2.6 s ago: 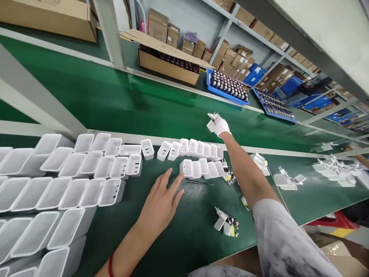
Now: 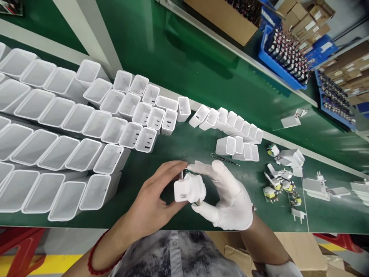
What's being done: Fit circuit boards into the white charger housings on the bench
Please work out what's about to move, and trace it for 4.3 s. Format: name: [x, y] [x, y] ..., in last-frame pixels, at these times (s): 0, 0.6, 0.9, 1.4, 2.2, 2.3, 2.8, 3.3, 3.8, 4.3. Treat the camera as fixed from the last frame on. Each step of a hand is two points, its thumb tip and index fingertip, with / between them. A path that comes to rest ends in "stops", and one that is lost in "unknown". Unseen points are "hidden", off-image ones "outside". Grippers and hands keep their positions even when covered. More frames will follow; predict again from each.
white charger housing: [183, 182] [185, 185] [185, 185] [191, 186] [190, 187] [189, 185] [191, 188] [191, 188] [196, 188] [199, 191]
circuit board with white plug cap: [193, 189] [196, 194] [196, 196] [198, 202] [197, 198] [194, 192] [190, 188] [190, 188] [195, 188] [201, 190]
left hand: [186, 193]/[190, 167] [185, 197]/[192, 171] [184, 197]/[191, 172] [182, 198]/[195, 177] [182, 195]/[196, 173] [185, 193]/[196, 172] [193, 195]/[196, 174] [193, 194]/[192, 174] [195, 195]/[194, 176] [200, 193]/[203, 175]
right hand: [196, 203]/[217, 162] [199, 206]/[219, 170] [199, 209]/[220, 174] [207, 225]/[229, 189] [200, 207]/[215, 179] [198, 205]/[212, 173] [191, 192]/[190, 159] [193, 183]/[188, 158] [198, 190]/[193, 160] [201, 178]/[191, 160]

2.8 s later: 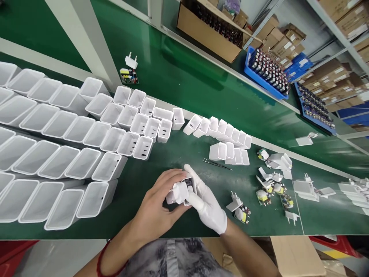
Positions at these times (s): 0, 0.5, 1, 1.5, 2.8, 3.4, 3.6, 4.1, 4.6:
white charger housing: [186, 191] [185, 190] [189, 190] [192, 192] hidden [264, 115] stops
circuit board with white plug cap: [184, 192] [184, 191] [189, 191] [193, 191] hidden [266, 112] stops
white charger housing: [219, 152] [219, 152] [219, 152] [219, 152] [219, 152] [212, 150] [186, 162] [182, 174] [180, 180]
circuit board with white plug cap: [129, 75] [129, 75] [129, 75] [129, 75] [129, 75] [222, 101] [223, 104] [238, 132] [187, 180]
left hand: [188, 199]/[190, 178] [188, 197]/[186, 178] [189, 199]/[188, 180] [194, 196]/[196, 178] [209, 157]/[212, 146] [209, 160]/[213, 159] [181, 174]/[185, 172] [181, 183]/[181, 162] [181, 188]/[182, 166]
right hand: [186, 195]/[184, 165] [187, 186]/[183, 164] [192, 192]/[187, 166] [194, 181]/[186, 166] unknown

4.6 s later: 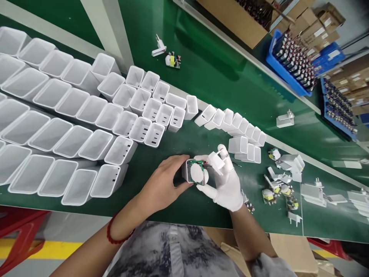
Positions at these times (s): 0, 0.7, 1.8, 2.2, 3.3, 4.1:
white charger housing: [189, 171] [188, 170] [190, 171] [200, 181] [229, 188] [291, 124]
circuit board with white plug cap: [198, 172] [194, 169] [193, 171] [203, 179] [230, 184] [321, 117]
left hand: [189, 179]/[191, 158] [188, 178]/[191, 157] [190, 179]/[193, 158] [199, 187]/[205, 166] [214, 188]/[224, 169] [221, 138]/[222, 124]
right hand: [198, 185]/[217, 143] [193, 187]/[205, 147] [193, 175]/[199, 152] [200, 179]/[197, 155] [219, 180]/[210, 159] [294, 118]/[289, 121]

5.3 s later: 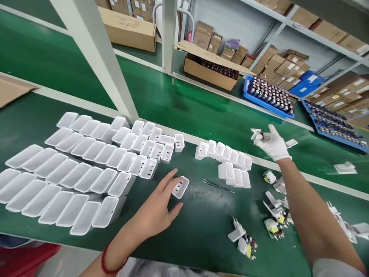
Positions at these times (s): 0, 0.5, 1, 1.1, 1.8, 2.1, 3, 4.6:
white charger housing: [180, 187] [181, 201] [181, 207] [181, 205] [184, 205] [183, 206] [187, 209] [186, 204]
circuit board with white plug cap: [261, 138] [190, 202] [186, 209] [185, 209] [191, 209] [189, 211] [185, 209] [185, 203]
left hand: [178, 201]/[182, 181] [179, 211]/[180, 190] [176, 214]/[180, 194] [177, 214]/[181, 194] [180, 215]/[186, 192] [181, 216]/[186, 193] [186, 215]/[184, 195] [189, 213]/[187, 193]
right hand: [261, 132]/[257, 129] [188, 217]/[200, 171] [183, 227]/[191, 188] [186, 225]/[189, 192] [188, 220]/[187, 192] [186, 220]/[186, 190] [184, 212]/[187, 182] [193, 205]/[190, 184]

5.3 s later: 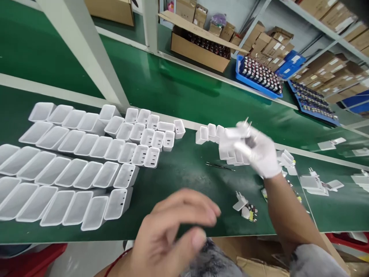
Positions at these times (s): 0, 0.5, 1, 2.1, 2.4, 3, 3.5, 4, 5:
white charger housing: [232, 138] [231, 115] [272, 130] stops
circuit board with white plug cap: [241, 132] [233, 112] [275, 127] stops
white charger housing: [202, 135] [202, 135] [202, 135] [196, 176] [203, 193] [201, 188] [204, 187] [206, 186] [209, 187]
circuit board with white plug cap: [248, 211] [248, 211] [248, 211] [266, 209] [257, 193] [211, 187] stops
right hand: [230, 142]/[228, 130] [226, 112]/[236, 113] [258, 186]/[252, 168] [262, 212]/[259, 204] [272, 198]/[253, 180] [214, 201]/[216, 170] unknown

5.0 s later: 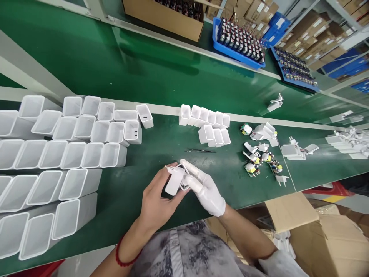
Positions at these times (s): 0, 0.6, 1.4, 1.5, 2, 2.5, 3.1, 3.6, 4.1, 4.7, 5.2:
white charger housing: [182, 178] [184, 179] [178, 174] [178, 171] [208, 74] [256, 96] stops
circuit board with white plug cap: [180, 178] [189, 177] [177, 173] [177, 172] [210, 59] [262, 89] stops
white charger housing: [206, 134] [206, 134] [206, 134] [206, 134] [206, 134] [206, 134] [205, 132] [198, 158] [189, 190] [180, 183] [172, 183]
circuit board with white plug cap: [266, 157] [266, 157] [266, 157] [266, 157] [266, 157] [266, 157] [265, 157] [260, 158] [269, 159] [217, 172] [169, 192]
left hand: [184, 185]/[180, 167] [186, 183]/[185, 164] [182, 185]/[176, 163] [181, 186]/[175, 164] [176, 195]/[177, 178] [181, 186]/[184, 171] [209, 139]/[207, 136] [202, 170]/[201, 169] [187, 202]/[192, 200] [178, 191]/[176, 171] [172, 193]/[172, 168]
right hand: [186, 177]/[180, 160] [186, 188]/[188, 167] [196, 169]/[194, 158] [197, 170]/[196, 158] [208, 72]/[209, 65] [255, 88]/[259, 81] [259, 161]/[256, 153] [260, 165]/[253, 150] [265, 163]/[260, 148] [231, 175]/[215, 154] [179, 202]/[177, 179]

